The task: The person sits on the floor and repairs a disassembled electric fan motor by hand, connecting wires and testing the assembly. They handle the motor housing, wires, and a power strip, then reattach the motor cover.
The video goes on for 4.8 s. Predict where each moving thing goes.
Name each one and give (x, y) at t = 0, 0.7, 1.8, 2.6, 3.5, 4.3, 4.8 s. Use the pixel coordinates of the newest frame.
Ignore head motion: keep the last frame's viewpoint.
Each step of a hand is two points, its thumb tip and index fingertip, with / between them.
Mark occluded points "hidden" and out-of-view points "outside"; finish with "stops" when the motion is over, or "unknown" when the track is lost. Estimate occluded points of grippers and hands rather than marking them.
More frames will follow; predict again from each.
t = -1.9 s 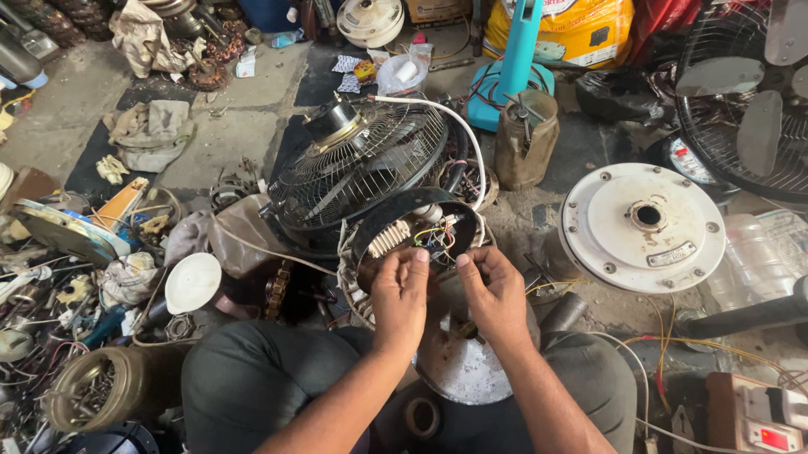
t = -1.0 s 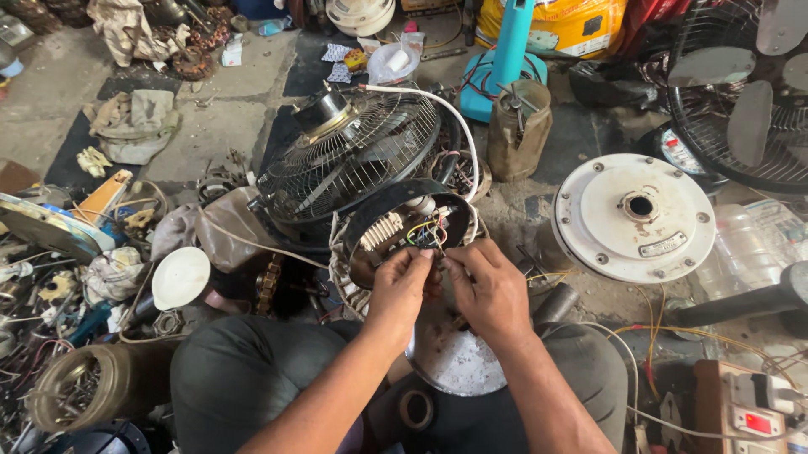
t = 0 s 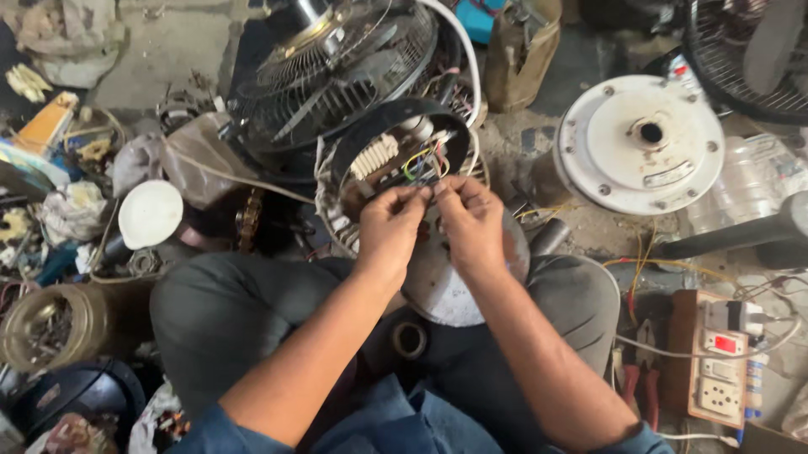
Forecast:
black electrical tape roll: (408, 339) (403, 319) hidden (383, 336) stops
left hand: (425, 189)/(429, 192) (354, 287)/(359, 279) (309, 257)/(305, 263) (383, 313)/(371, 193) (430, 201)/(419, 180) (417, 190)/(414, 185) (414, 190)/(409, 188)
right hand: (441, 181)/(436, 183) (400, 348)/(404, 339) (300, 278)/(311, 261) (380, 322)/(376, 292) (460, 179)/(449, 182) (453, 179)/(440, 182) (441, 188)/(432, 181)

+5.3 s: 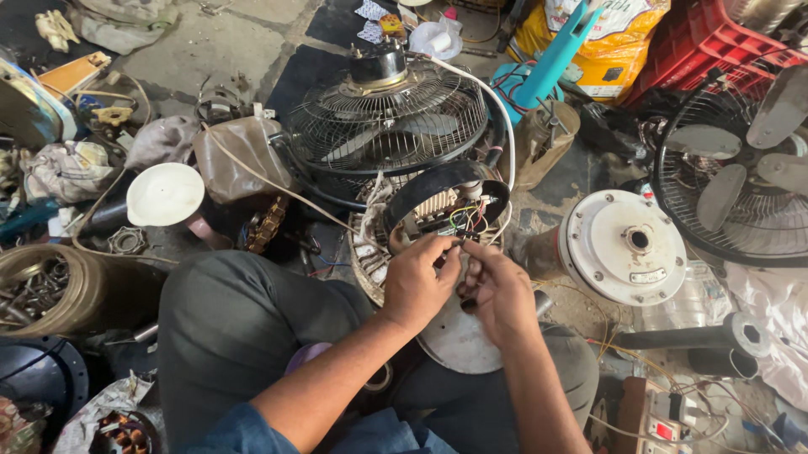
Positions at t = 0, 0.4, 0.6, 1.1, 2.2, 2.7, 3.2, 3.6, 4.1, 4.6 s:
bunch of thin coloured fan wires: (468, 219) (468, 220) (468, 221) (468, 226) (469, 219) (466, 220) (481, 224) (479, 228) (492, 231) (490, 231)
left hand: (457, 251)/(454, 242) (451, 257)/(454, 236) (463, 253)/(467, 236) (458, 248)/(458, 244) (455, 255)/(463, 236) (452, 258)/(462, 235) (446, 295)/(452, 261) (296, 292)/(304, 270) (262, 290)/(267, 275) (268, 285)/(273, 272)
right hand: (493, 249)/(466, 245) (472, 245)/(468, 246) (472, 248)/(465, 247) (468, 254)/(467, 251) (485, 244)/(474, 244) (473, 243)/(471, 244) (475, 243)/(476, 246) (478, 247)/(476, 243) (486, 248)/(491, 257) (420, 385)/(418, 370)

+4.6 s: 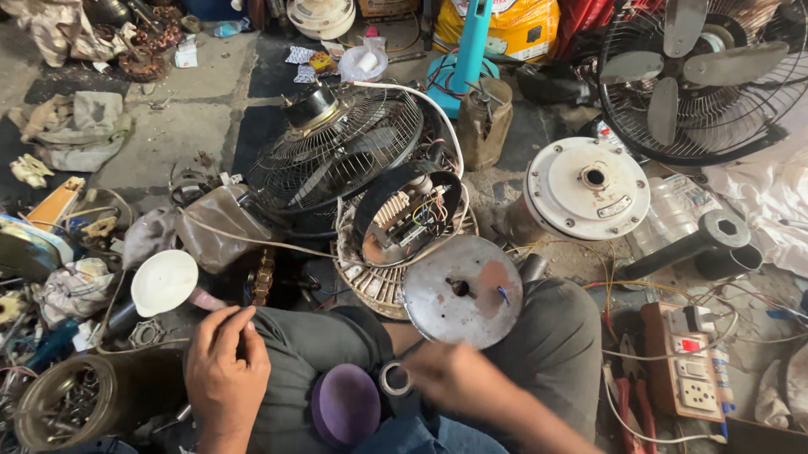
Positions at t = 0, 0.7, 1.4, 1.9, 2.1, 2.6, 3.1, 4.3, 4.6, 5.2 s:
black round fan housing: (408, 214) (408, 214) (408, 214) (403, 215) (405, 215) (401, 213) (399, 213) (392, 211) (393, 211) (388, 219)
left hand: (247, 325)/(247, 312) (374, 319)/(374, 305) (427, 227)/(421, 221) (451, 227)/(426, 223) (454, 217)/(429, 223) (437, 228)/(425, 221) (445, 240)/(421, 226) (416, 222)/(414, 216) (424, 229)/(421, 224) (436, 226)/(420, 236)
right hand: (416, 374)/(411, 361) (404, 406)/(394, 387) (455, 238)/(444, 231) (448, 198)/(439, 207) (452, 193)/(445, 200) (455, 192)/(440, 204) (449, 199)/(443, 200) (466, 200)/(465, 202) (436, 203)/(431, 211) (466, 185)/(456, 193)

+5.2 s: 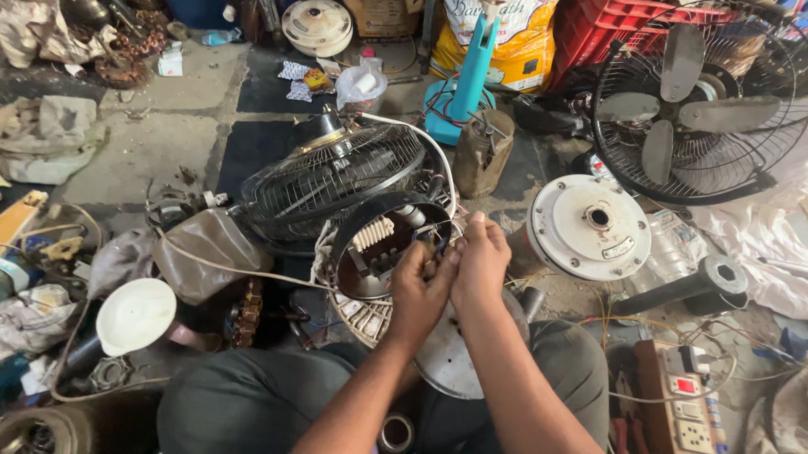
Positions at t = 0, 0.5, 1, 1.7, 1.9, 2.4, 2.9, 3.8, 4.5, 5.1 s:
bunch of thin coloured fan wires: (433, 237) (435, 231) (434, 227) (429, 229) (436, 231) (452, 237) (456, 237) (460, 240) (444, 238) (422, 231)
left hand: (451, 257)/(433, 267) (441, 257)/(437, 256) (463, 253)/(436, 263) (423, 241)/(428, 238) (434, 246)/(438, 237) (454, 251)/(459, 241) (461, 252)/(460, 246) (455, 246)/(454, 239) (431, 247)/(434, 235) (406, 228)/(404, 212)
right hand: (479, 214)/(467, 221) (441, 232)/(442, 243) (464, 223)/(462, 220) (517, 265)/(516, 251) (474, 243)/(483, 230) (470, 247)/(465, 247) (471, 247)/(468, 247) (473, 257)/(476, 246) (452, 261)/(457, 255) (459, 262)/(457, 250)

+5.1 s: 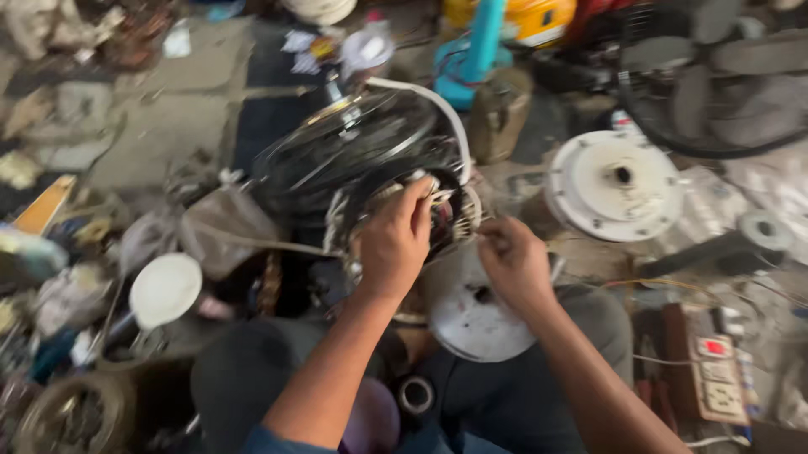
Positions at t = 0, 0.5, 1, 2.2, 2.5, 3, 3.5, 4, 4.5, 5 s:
black round fan housing: (404, 217) (416, 207) (416, 207) (417, 206) (414, 211) (418, 209) (418, 213) stops
bunch of thin coloured fan wires: (441, 204) (448, 205) (447, 208) (451, 207) (449, 210) (454, 207) (452, 208) (453, 206) (455, 207) (462, 213)
left hand: (424, 201)/(422, 183) (430, 201)/(425, 179) (429, 201)/(424, 180) (434, 219)/(434, 199) (432, 222)/(433, 203) (434, 221)/(435, 204) (435, 221)/(436, 204) (444, 237)/(453, 207) (446, 238)/(457, 203) (451, 238)/(461, 211)
right hand: (480, 238)/(479, 225) (482, 234)/(481, 227) (469, 239)/(468, 232) (445, 244)/(449, 231) (444, 240)/(443, 237) (447, 243)/(448, 233) (464, 222)/(461, 233) (482, 224)/(464, 226) (489, 214)/(463, 220) (499, 202)/(475, 208)

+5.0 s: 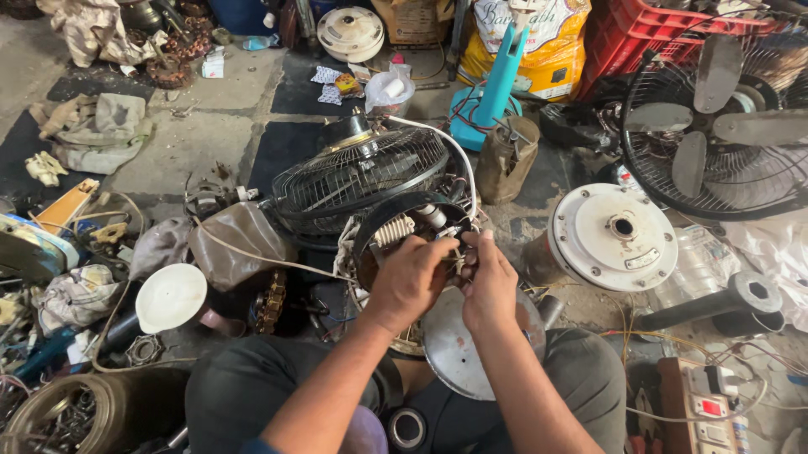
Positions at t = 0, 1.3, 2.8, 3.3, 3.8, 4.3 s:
right hand: (489, 233)/(466, 237) (457, 256)/(461, 250) (463, 258)/(459, 260) (458, 265)/(462, 258) (460, 262)/(472, 267) (460, 265)/(462, 260)

